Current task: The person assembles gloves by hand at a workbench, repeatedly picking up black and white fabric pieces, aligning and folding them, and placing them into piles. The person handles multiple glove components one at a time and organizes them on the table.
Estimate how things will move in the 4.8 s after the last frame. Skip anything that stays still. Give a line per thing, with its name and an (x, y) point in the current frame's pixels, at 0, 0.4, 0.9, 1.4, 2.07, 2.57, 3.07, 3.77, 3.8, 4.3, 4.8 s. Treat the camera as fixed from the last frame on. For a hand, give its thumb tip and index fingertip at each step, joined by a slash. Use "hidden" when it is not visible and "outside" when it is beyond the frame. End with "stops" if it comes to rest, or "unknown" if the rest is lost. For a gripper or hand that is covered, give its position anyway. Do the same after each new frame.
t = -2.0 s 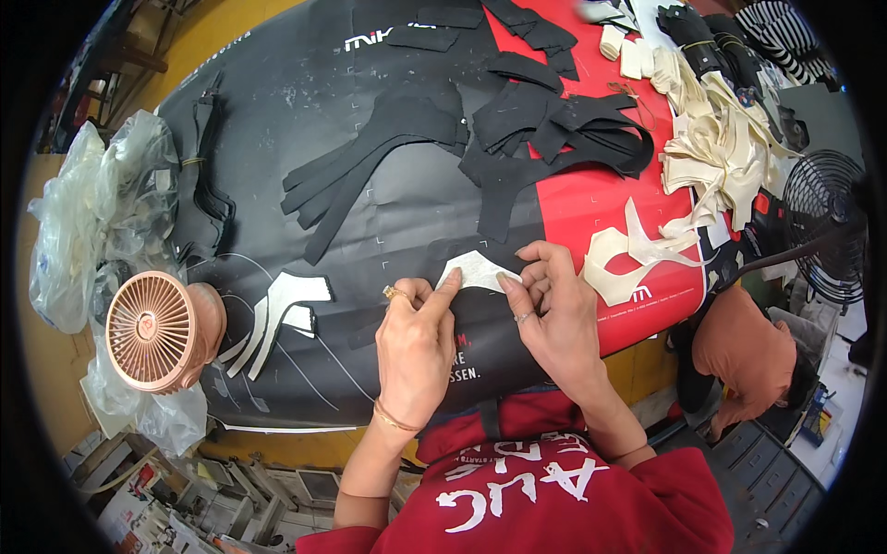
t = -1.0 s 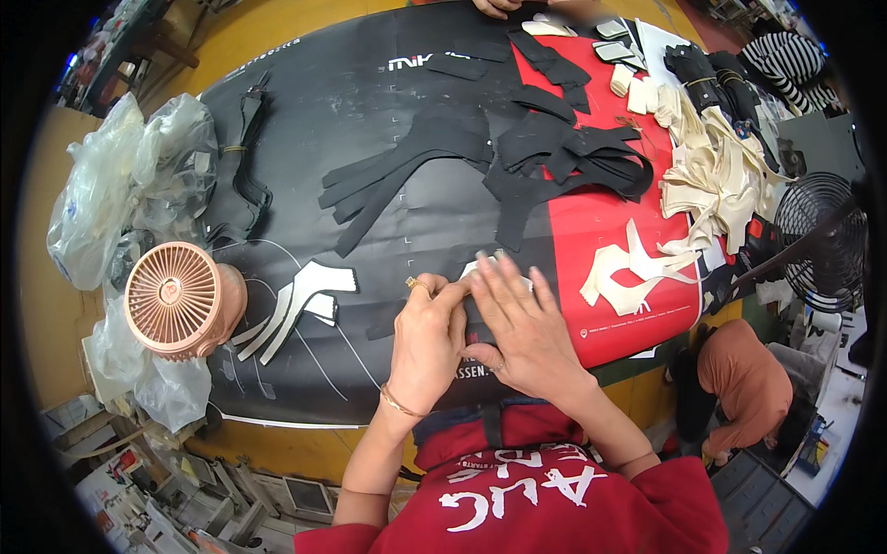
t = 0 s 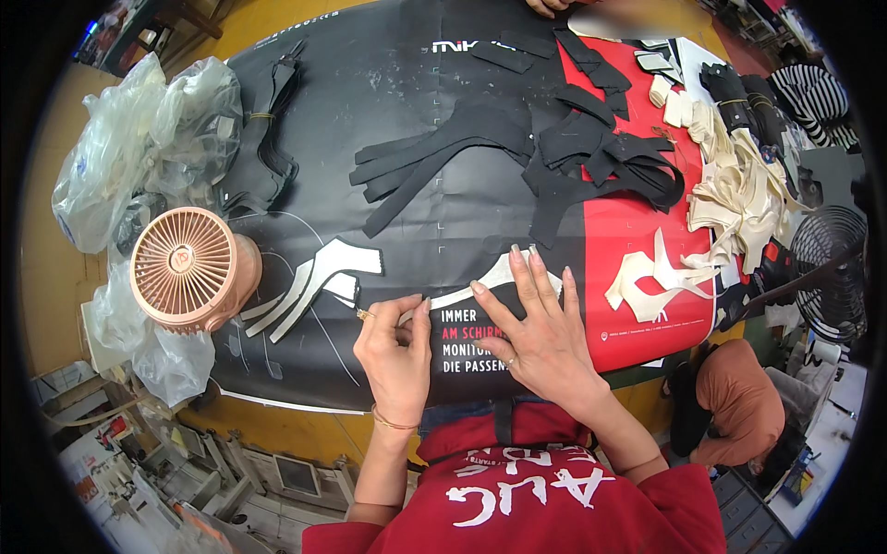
white Y-shaped fabric piece: (499, 274) (509, 271) (509, 270) (505, 268) (408, 279) (335, 244) stops
black Y-shaped fabric piece: (481, 263) (481, 263) (481, 263) (481, 263) (416, 277) (342, 255) stops
black Y-shaped fabric piece: (471, 126) (471, 126) (471, 126) (471, 126) (471, 126) (458, 123) (470, 129) (452, 158) (451, 163) (446, 403) (514, 287)
left hand: (423, 305)/(417, 301) (417, 309)/(410, 299) (395, 314)/(388, 306) (377, 320)/(378, 301) (376, 303)/(367, 292) (428, 305)/(419, 283) (515, 360)/(508, 340) (469, 242)/(459, 237) (467, 242)/(457, 237) (400, 299)/(395, 295) (436, 440)/(436, 425)
right hand: (479, 345)/(477, 285) (437, 362)/(438, 298) unknown

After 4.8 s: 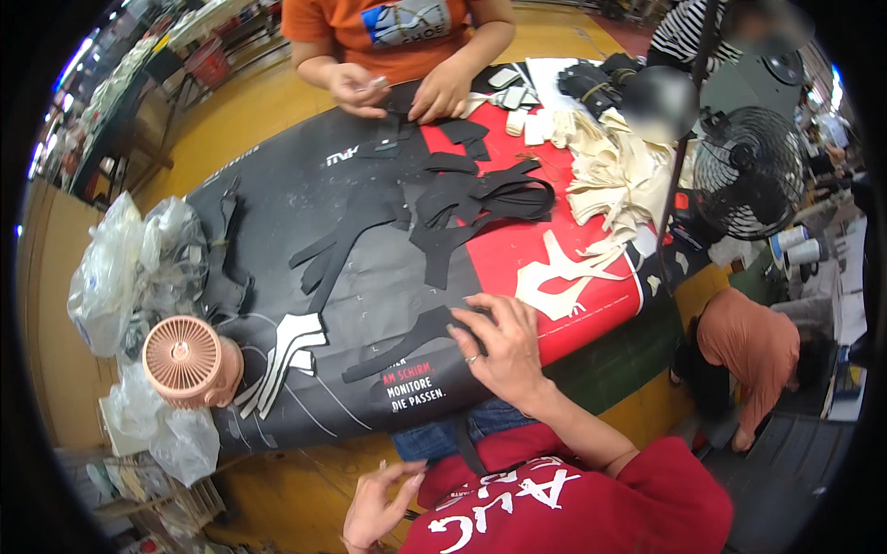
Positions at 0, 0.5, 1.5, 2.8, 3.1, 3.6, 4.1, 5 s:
white Y-shaped fabric piece: (561, 265) (559, 262) (573, 258) (534, 302) (538, 301) (527, 300) (532, 290) (508, 291)
left hand: (419, 478)/(418, 467) (468, 369)/(439, 321) (516, 350)/(518, 328) (518, 338)/(529, 303) (522, 338)/(534, 303) (513, 332)/(522, 298) (517, 330)/(526, 296) (486, 317)/(489, 299)
right hand: (458, 330)/(461, 311) (569, 275)/(577, 268) (574, 274)/(580, 263) (534, 334)/(534, 326) (536, 332)/(540, 326) (526, 330)/(529, 320) (529, 329)/(528, 319) (509, 330)/(522, 320)

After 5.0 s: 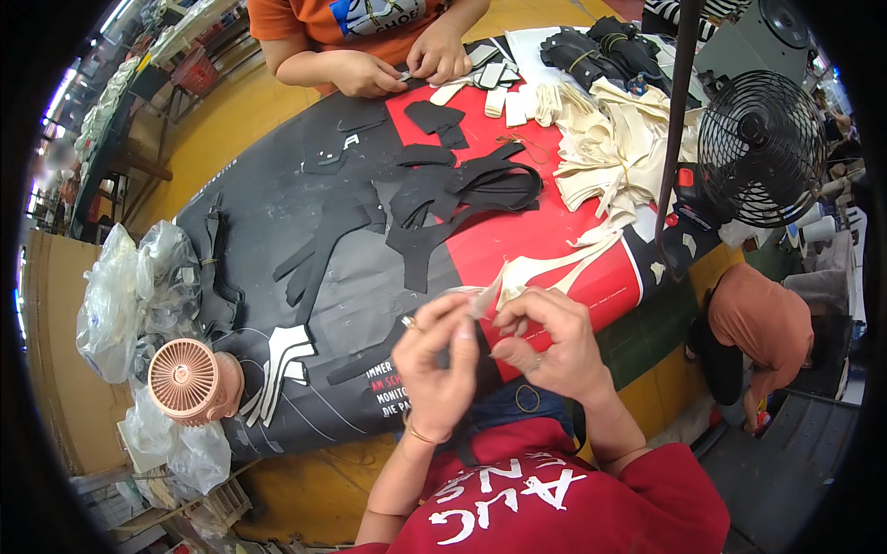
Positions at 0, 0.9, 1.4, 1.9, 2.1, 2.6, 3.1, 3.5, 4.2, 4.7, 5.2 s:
white Y-shaped fabric piece: (485, 298) (477, 296) (335, 301) (240, 432) (346, 381) (419, 388) (416, 326) (417, 326) (419, 325) (422, 325) (404, 331)
translucent backing film: hidden hidden (563, 244) (659, 197) hidden hidden hidden hidden hidden hidden hidden
left hand: (465, 324)/(468, 304) (469, 331)/(475, 312) (301, 341)/(311, 325) (248, 456)/(242, 430) (367, 421)/(361, 399) (412, 401)/(394, 379) (406, 333)/(401, 337) (408, 332)/(403, 336) (410, 330)/(404, 338) (412, 330)/(404, 338) (375, 371)/(366, 361)
right hand: (487, 340)/(504, 327) (473, 321)/(489, 315) (603, 227)/(608, 247) (654, 186)/(669, 197) (551, 268)/(583, 228) (446, 379)/(439, 322) (435, 324)/(446, 281) (438, 324)/(449, 283) (452, 330)/(465, 279) (463, 330)/(473, 295) (418, 391)/(406, 332)

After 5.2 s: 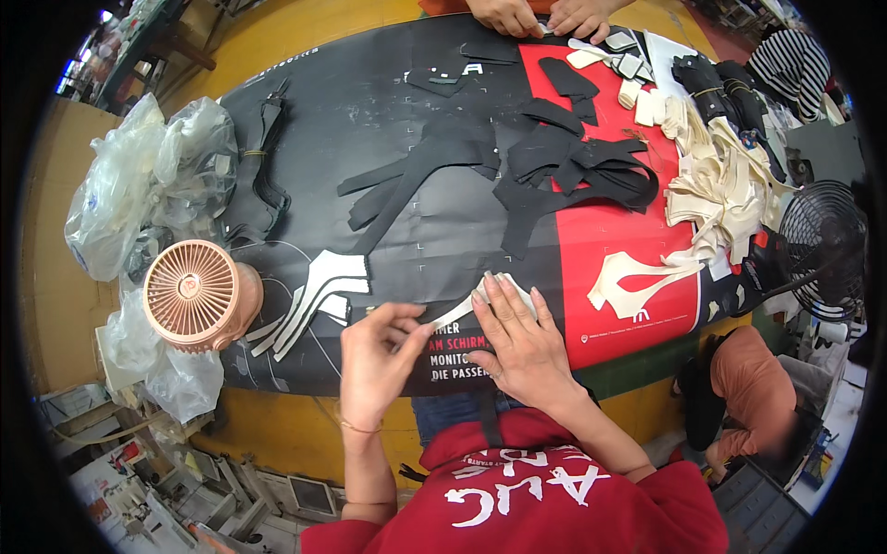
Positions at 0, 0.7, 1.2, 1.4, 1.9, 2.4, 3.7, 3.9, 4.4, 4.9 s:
black Y-shaped fabric piece: (467, 270) (467, 270) (467, 270) (467, 270) (467, 270) (488, 294) (322, 265) stops
white Y-shaped fabric piece: (482, 292) (488, 293) (498, 289) (497, 288) (498, 289) (492, 304) (312, 258) stops
white Y-shaped fabric piece: (625, 302) (625, 302) (625, 302) (625, 302) (625, 302) (625, 302) (648, 290) (656, 290) (617, 320) (516, 330)
white Y-shaped fabric piece: (617, 265) (617, 265) (617, 265) (617, 265) (617, 265) (617, 265) (601, 281) (586, 237) stops
left hand: (428, 326)/(419, 312) (409, 319)/(399, 319) (391, 326)/(379, 318) (384, 323)/(374, 317) (381, 328)/(378, 319) (475, 327)/(464, 307) (579, 288)/(574, 282) (553, 268)/(547, 256) (575, 274)/(567, 236) (464, 313)/(460, 297)
right hand: (466, 358)/(476, 292) (465, 354)/(466, 303) (428, 370)/(428, 318) unknown

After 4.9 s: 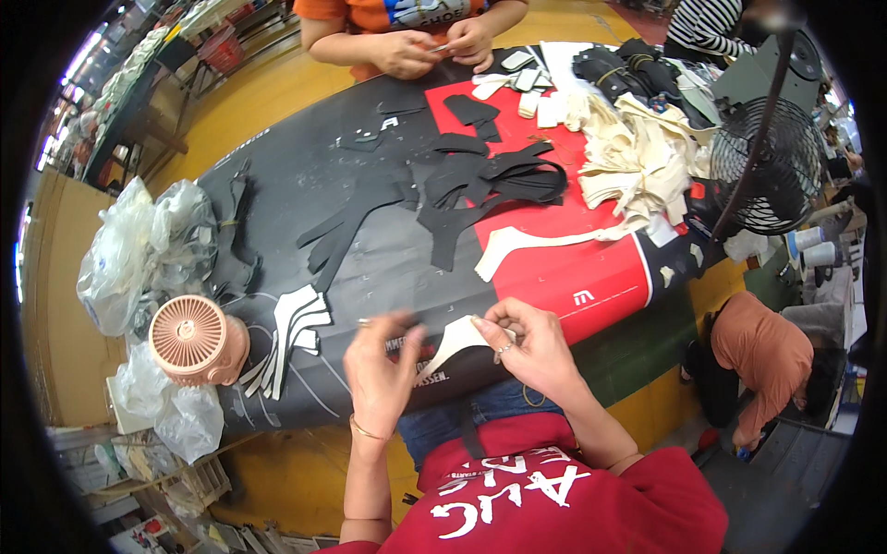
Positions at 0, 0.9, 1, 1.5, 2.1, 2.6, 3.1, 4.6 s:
white Y-shaped fabric piece: (462, 335) (410, 333) (413, 332) (417, 331) (392, 323) (463, 322) (481, 312) (487, 307)
left hand: (412, 328)/(406, 314) (428, 351)/(430, 341) (432, 353)/(435, 343) (437, 353)/(441, 345) (371, 353)/(378, 348) (456, 348)/(456, 340) (470, 352)/(471, 342) (473, 344)/(473, 335)
right hand: (476, 322)/(488, 331) (445, 353)/(436, 336) (450, 350)/(440, 337) (448, 354)/(442, 339) (604, 265)/(607, 261) (478, 363)/(478, 354) (485, 353)/(490, 352) (487, 346)/(490, 344)

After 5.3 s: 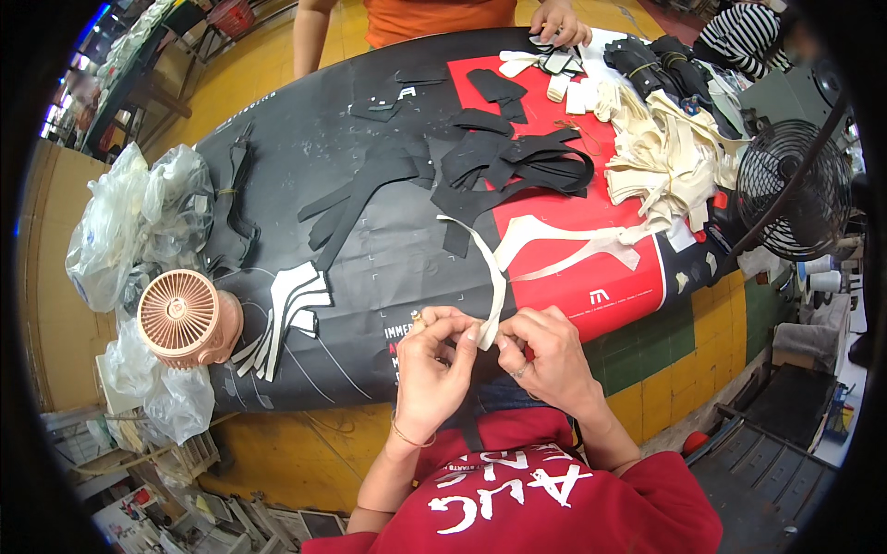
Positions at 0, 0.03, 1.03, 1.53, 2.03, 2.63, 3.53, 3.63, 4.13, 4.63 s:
white Y-shaped fabric piece: (495, 307) (495, 307) (513, 302) (609, 299) (612, 293) (492, 365) (456, 298) stops
black Y-shaped fabric piece: (388, 162) (388, 162) (388, 162) (397, 162) (233, 190) (447, 285) stops
left hand: (473, 330)/(476, 326) (471, 328)/(474, 325) (518, 340)/(523, 323) (400, 182)/(393, 165) (217, 219)/(219, 208) (422, 364)/(427, 324) (437, 315)/(433, 310) (438, 315)/(435, 309) (438, 315)/(442, 298) (441, 313)/(443, 293)
right hand: (497, 340)/(507, 340) (498, 340)/(508, 340) (504, 309)/(500, 271) (595, 291)/(590, 274) (598, 288)/(595, 274) (493, 375)/(476, 349) (467, 295)/(489, 260) (467, 294)/(490, 259) (475, 297)/(502, 253) (485, 310)/(485, 288)

